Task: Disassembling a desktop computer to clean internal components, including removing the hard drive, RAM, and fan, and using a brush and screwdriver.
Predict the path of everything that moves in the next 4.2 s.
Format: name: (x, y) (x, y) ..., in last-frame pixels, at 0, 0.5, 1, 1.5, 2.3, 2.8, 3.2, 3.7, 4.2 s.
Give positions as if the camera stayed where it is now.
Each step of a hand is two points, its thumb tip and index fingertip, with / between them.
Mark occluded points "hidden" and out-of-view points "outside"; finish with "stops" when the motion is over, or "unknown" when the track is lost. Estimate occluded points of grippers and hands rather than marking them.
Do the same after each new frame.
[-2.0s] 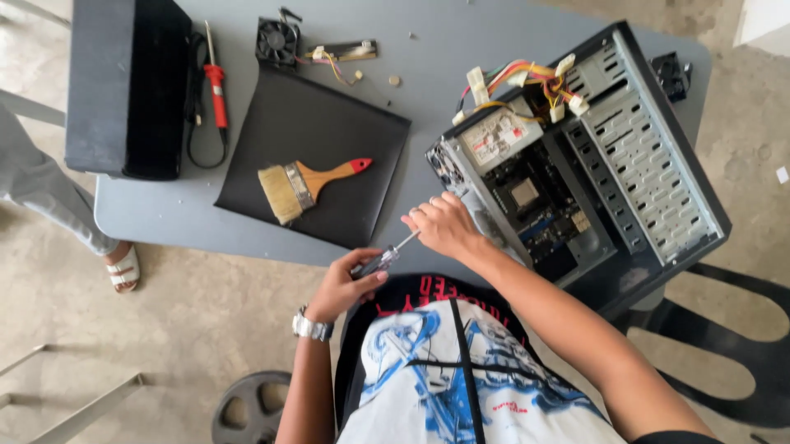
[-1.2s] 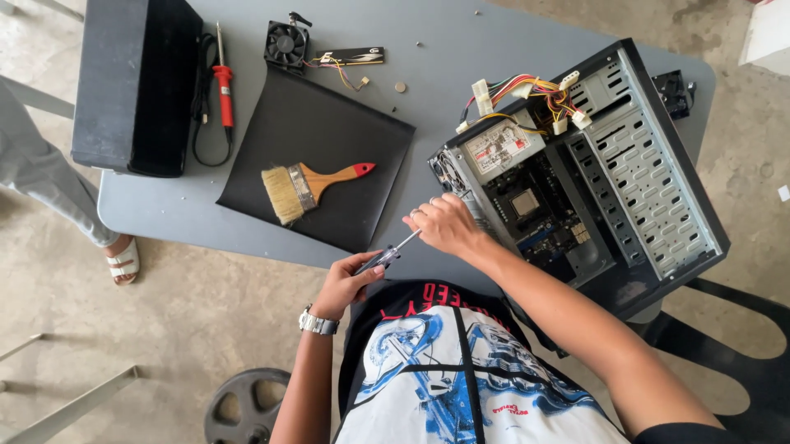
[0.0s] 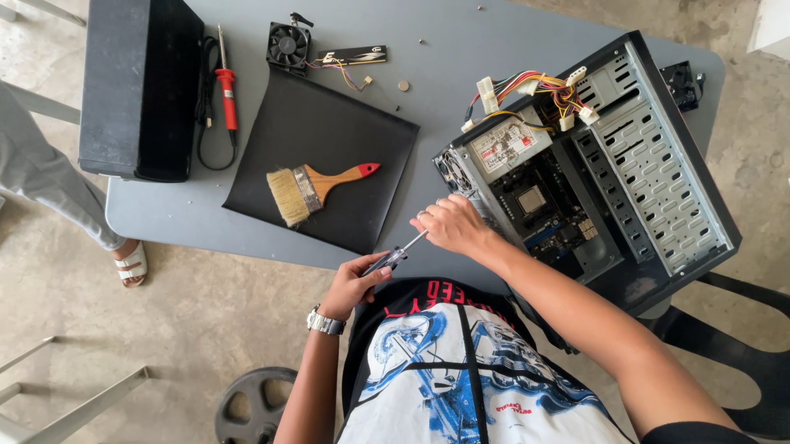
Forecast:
clear-handled screwdriver: (396, 255) (396, 256) (395, 255) (395, 253) (394, 251) (386, 241) (392, 240) stops
left hand: (391, 270)/(390, 254) (391, 271)/(388, 254) (392, 270)/(389, 252) (386, 269)/(386, 251) (384, 267)/(390, 252) (359, 256)/(361, 251) unknown
right hand: (419, 220)/(430, 224) (419, 220)/(429, 223) (415, 222)/(427, 220) (416, 221)/(426, 220) (419, 218)/(426, 219) (453, 209)/(438, 198) (447, 195)/(437, 190) (452, 197)/(443, 188) (455, 190)/(450, 194)

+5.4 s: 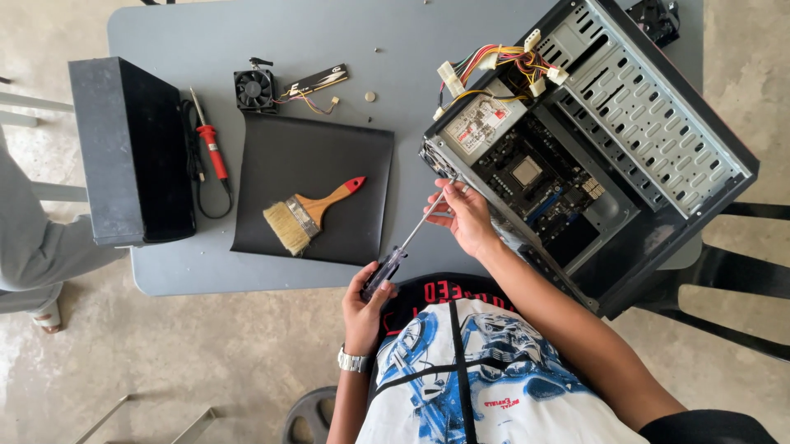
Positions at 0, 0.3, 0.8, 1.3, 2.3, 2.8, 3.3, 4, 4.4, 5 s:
clear-handled screwdriver: (399, 253) (396, 251) (397, 248) (397, 249) (390, 248) (387, 246) (391, 249) (393, 250) (386, 260) (376, 269)
left hand: (386, 284)/(373, 265) (383, 279)/(371, 262) (359, 263)/(378, 271) (363, 271)/(375, 262) (340, 260)/(358, 256) (356, 269)/(350, 251) (357, 267)/(365, 262) (377, 281)/(367, 266) (359, 279)/(368, 275) (350, 287)/(353, 282)
right hand: (446, 185)/(438, 182) (447, 186)/(439, 182) (448, 187)/(439, 180) (450, 181)/(441, 177) (443, 175)/(444, 186) (442, 185)/(441, 187) (444, 184)/(443, 183) (459, 172)/(451, 170) (458, 173)/(451, 172) (438, 200)/(434, 201)

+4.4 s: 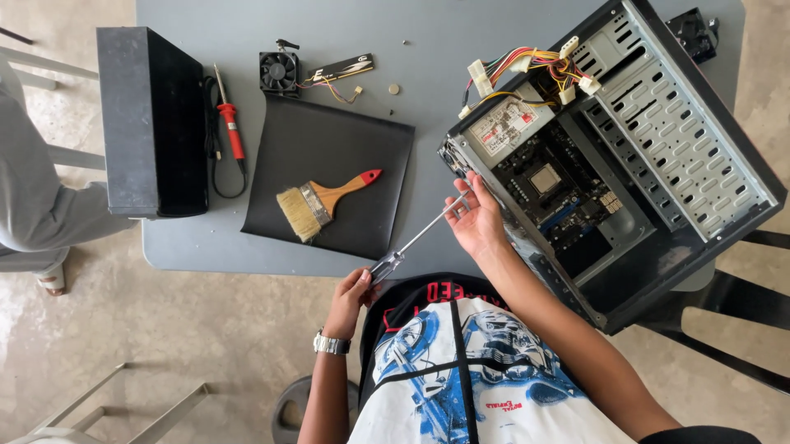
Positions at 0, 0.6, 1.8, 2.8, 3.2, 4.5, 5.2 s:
clear-handled screwdriver: (396, 257) (384, 264) (385, 218) (387, 216) (385, 218) (377, 209) (383, 212)
left hand: (367, 272)/(376, 270) (357, 280)/(360, 275) (361, 241)/(362, 236) (364, 236)/(364, 231) (363, 237)/(360, 232) (333, 222)/(358, 239) (350, 233)/(344, 226)
right hand: (477, 175)/(470, 174) (453, 200)/(449, 202) (421, 173)/(420, 167) (423, 166)/(423, 161) stops

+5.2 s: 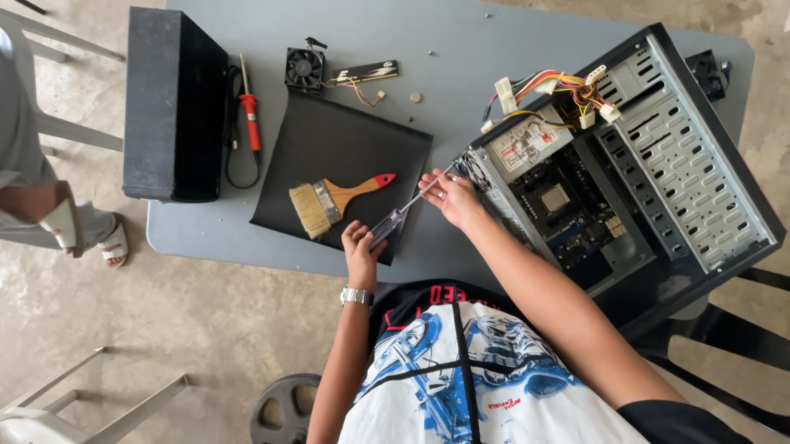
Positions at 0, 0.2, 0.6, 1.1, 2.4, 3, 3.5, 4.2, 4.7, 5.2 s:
left hand: (365, 232)/(358, 225) (372, 238)/(361, 227) (358, 231)/(369, 232) (367, 235)/(359, 225) (363, 223)/(378, 243) (387, 228)/(367, 214) (372, 209)/(379, 229) (377, 213)/(377, 224) (370, 208)/(377, 238) (366, 211)/(376, 235)
right hand: (441, 174)/(436, 171) (439, 172)/(437, 175) (437, 166)/(439, 178) (440, 170)/(438, 174) (434, 171)/(435, 177) (479, 185)/(539, 107) (492, 180)/(532, 112) (492, 181)/(524, 115) stops

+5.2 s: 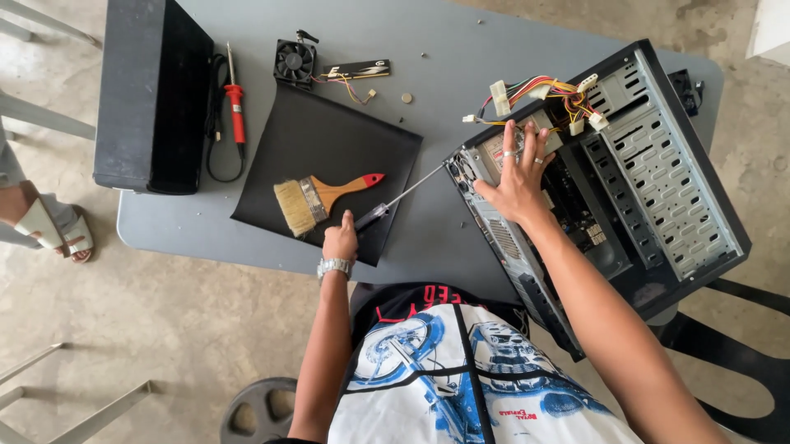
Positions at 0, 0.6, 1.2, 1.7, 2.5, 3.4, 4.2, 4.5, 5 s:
clear-handled screwdriver: (384, 207) (377, 204) (379, 215) (378, 213) (376, 213) (375, 210) (378, 210) (374, 218) (374, 225)
left hand: (350, 211)/(360, 236) (339, 200)/(341, 215) (348, 226)/(344, 226) (344, 222)/(335, 223) (335, 211)/(345, 236) (330, 209)/(344, 223) (345, 217)/(346, 213) (342, 225)/(345, 222) (342, 236)/(345, 233)
right hand: (476, 186)/(510, 122) (476, 191)/(504, 129) (477, 196)/(504, 133) (477, 195)/(505, 133) (477, 195)/(507, 132) (478, 196)/(508, 132) (478, 195)/(507, 131) (479, 196)/(506, 133) (430, 186)/(425, 188)

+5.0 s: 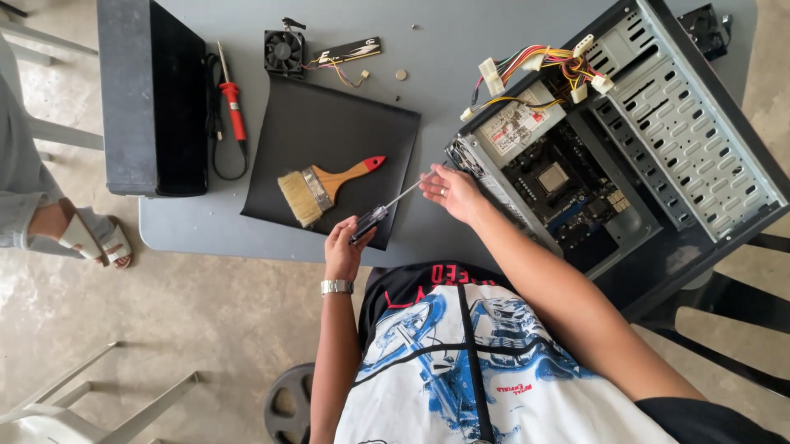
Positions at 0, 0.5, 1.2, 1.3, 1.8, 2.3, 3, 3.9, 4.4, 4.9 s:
clear-handled screwdriver: (381, 211) (383, 204) (383, 203) (386, 202) (384, 199) (387, 200) (388, 205) (389, 207) (381, 201) (372, 187)
left hand: (351, 224)/(353, 221) (350, 219)/(350, 217) (348, 223)/(344, 215) (346, 217)/(356, 225) (354, 219)/(346, 204) (348, 210)/(362, 222) (347, 211)/(366, 229) (354, 211)/(361, 210) (337, 200)/(361, 227) (345, 210)/(329, 200)
right hand: (435, 165)/(431, 167) (437, 155)/(433, 155) (441, 155)/(437, 152) (439, 157)/(436, 152) (435, 152)/(434, 159) (436, 154)/(435, 155) (437, 158)/(433, 157) (433, 156)/(433, 159) (437, 153)/(434, 154) (435, 148)/(432, 157)

